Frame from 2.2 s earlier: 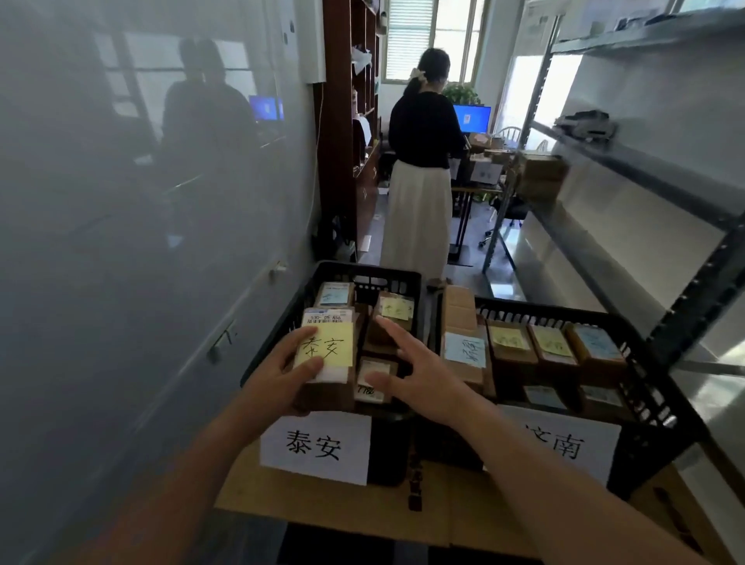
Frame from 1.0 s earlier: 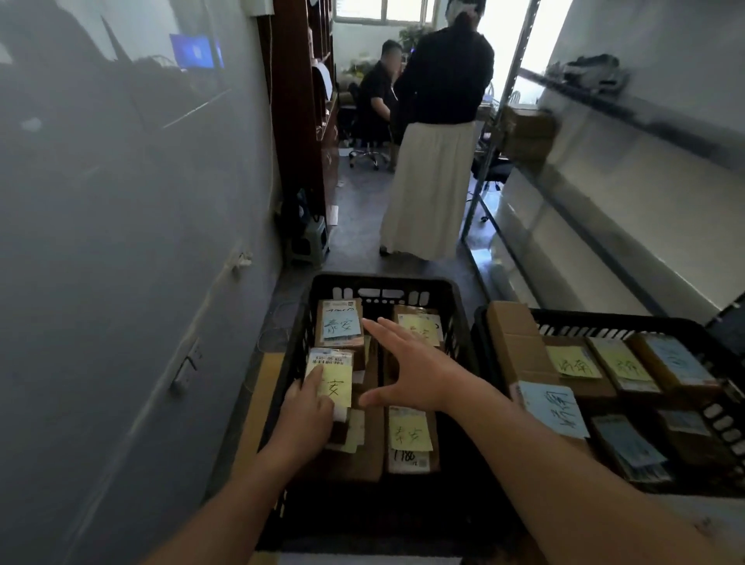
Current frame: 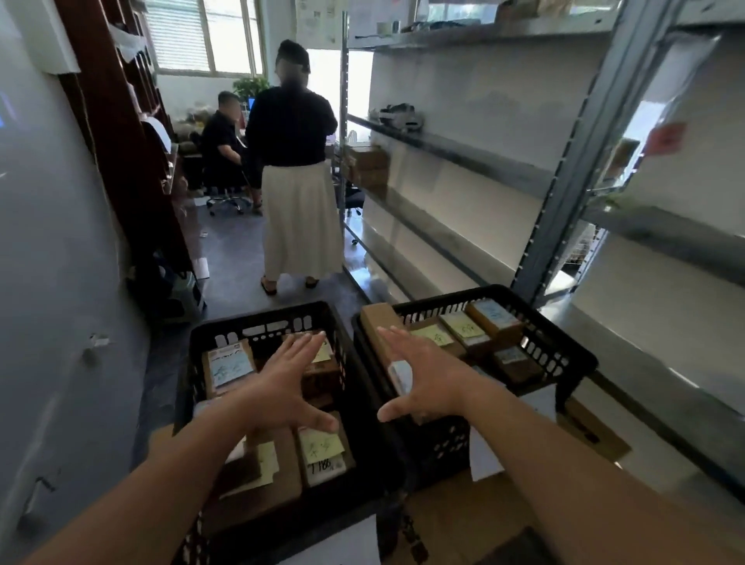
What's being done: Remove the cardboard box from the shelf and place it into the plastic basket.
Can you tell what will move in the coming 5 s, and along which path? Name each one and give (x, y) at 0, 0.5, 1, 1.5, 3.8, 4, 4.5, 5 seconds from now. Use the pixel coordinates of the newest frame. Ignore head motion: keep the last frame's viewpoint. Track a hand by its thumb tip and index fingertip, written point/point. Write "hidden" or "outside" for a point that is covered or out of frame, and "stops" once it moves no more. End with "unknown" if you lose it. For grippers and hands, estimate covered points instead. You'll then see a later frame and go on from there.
left hand: (337, 428)/(323, 329) (620, 475)/(578, 351) outside outside unknown
right hand: (379, 417)/(379, 323) (662, 467)/(671, 363) outside outside unknown

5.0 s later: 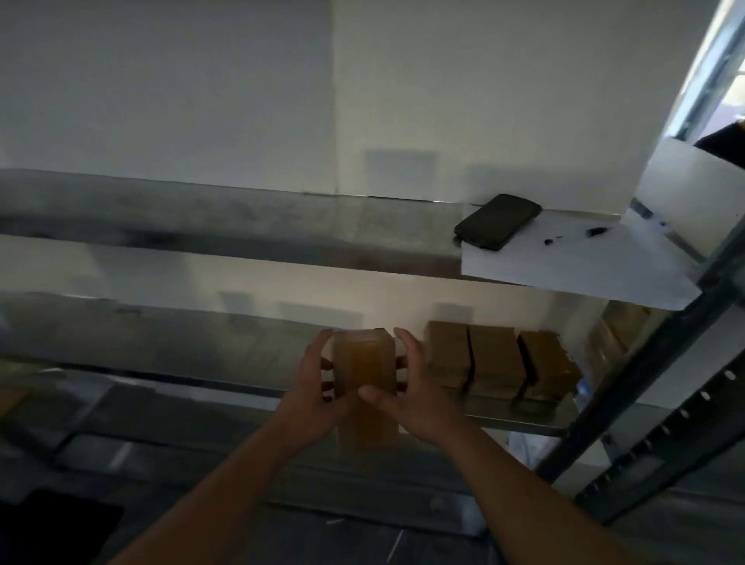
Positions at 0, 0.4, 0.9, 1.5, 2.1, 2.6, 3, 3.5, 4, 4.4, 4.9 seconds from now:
taped cardboard box with yellow note: (365, 387) (121, 442) outside outside hidden hidden hidden hidden hidden outside outside
left hand: (372, 391)/(338, 328) (130, 414)/(138, 375) outside outside unknown
right hand: (356, 389)/(389, 326) (172, 399)/(200, 361) outside outside unknown

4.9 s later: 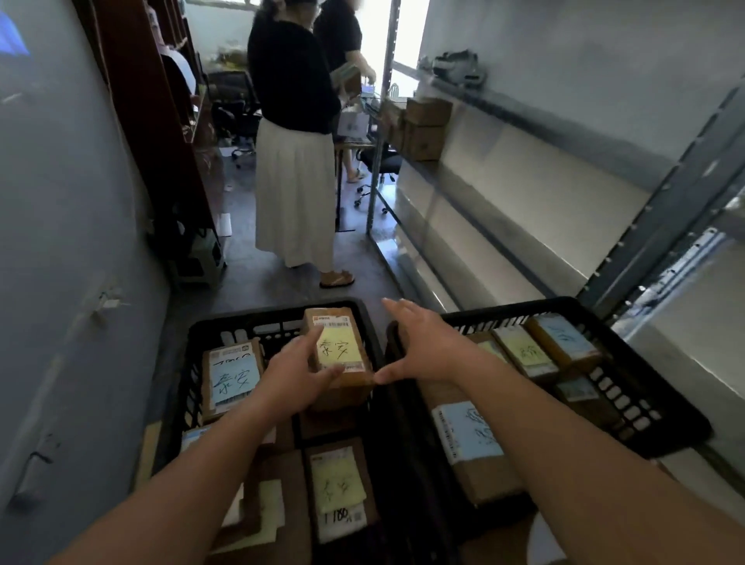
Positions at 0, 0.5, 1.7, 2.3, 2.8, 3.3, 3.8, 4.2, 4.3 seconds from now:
left hand: (340, 365)/(319, 320) (475, 440)/(458, 325) unknown
right hand: (373, 380)/(386, 293) (535, 457)/(569, 340) unknown

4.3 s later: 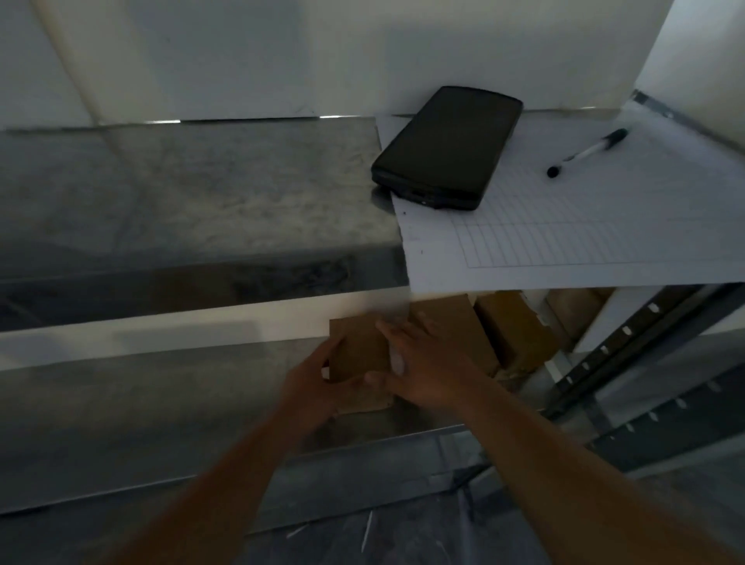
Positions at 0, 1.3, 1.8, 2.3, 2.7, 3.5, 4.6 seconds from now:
cardboard box with yellow note and white label: (360, 362) (210, 451) outside hidden hidden hidden hidden
left hand: (370, 377)/(341, 332) (193, 453)/(175, 447) outside unknown
right hand: (366, 371)/(377, 316) (194, 442)/(205, 418) outside unknown

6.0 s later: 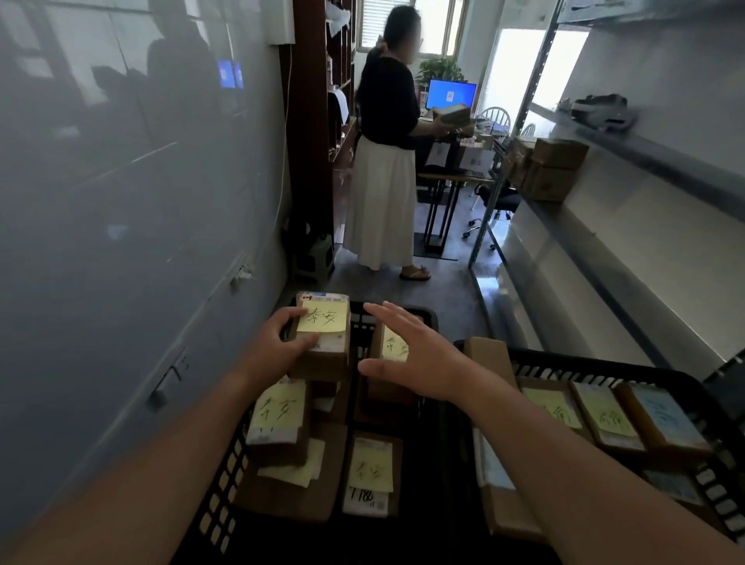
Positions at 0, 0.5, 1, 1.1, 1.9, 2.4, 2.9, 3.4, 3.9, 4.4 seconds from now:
left hand: (318, 334)/(311, 309) (315, 329)/(306, 305) (340, 352)/(345, 278) (350, 362)/(360, 279) outside unknown
right hand: (358, 369)/(362, 301) (367, 334)/(366, 274) (375, 349)/(389, 276) (387, 359)/(405, 278) outside unknown

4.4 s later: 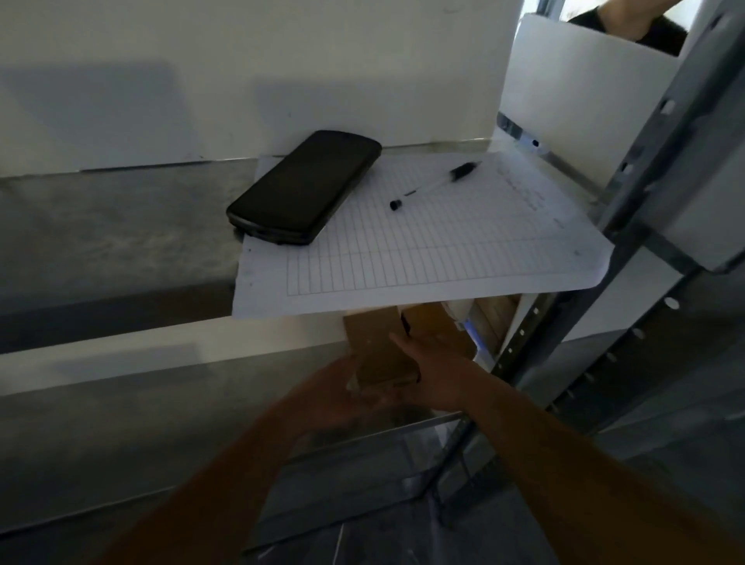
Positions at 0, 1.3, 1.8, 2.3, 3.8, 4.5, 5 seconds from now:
wider cardboard box with yellow note: (381, 347) (295, 411) (196, 459) outside hidden hidden hidden
left hand: (391, 397)/(373, 340) (277, 477)/(261, 375) (131, 478)/(137, 457) outside unknown
right hand: (378, 391)/(391, 329) (290, 481)/(316, 355) (163, 461)/(192, 428) outside unknown

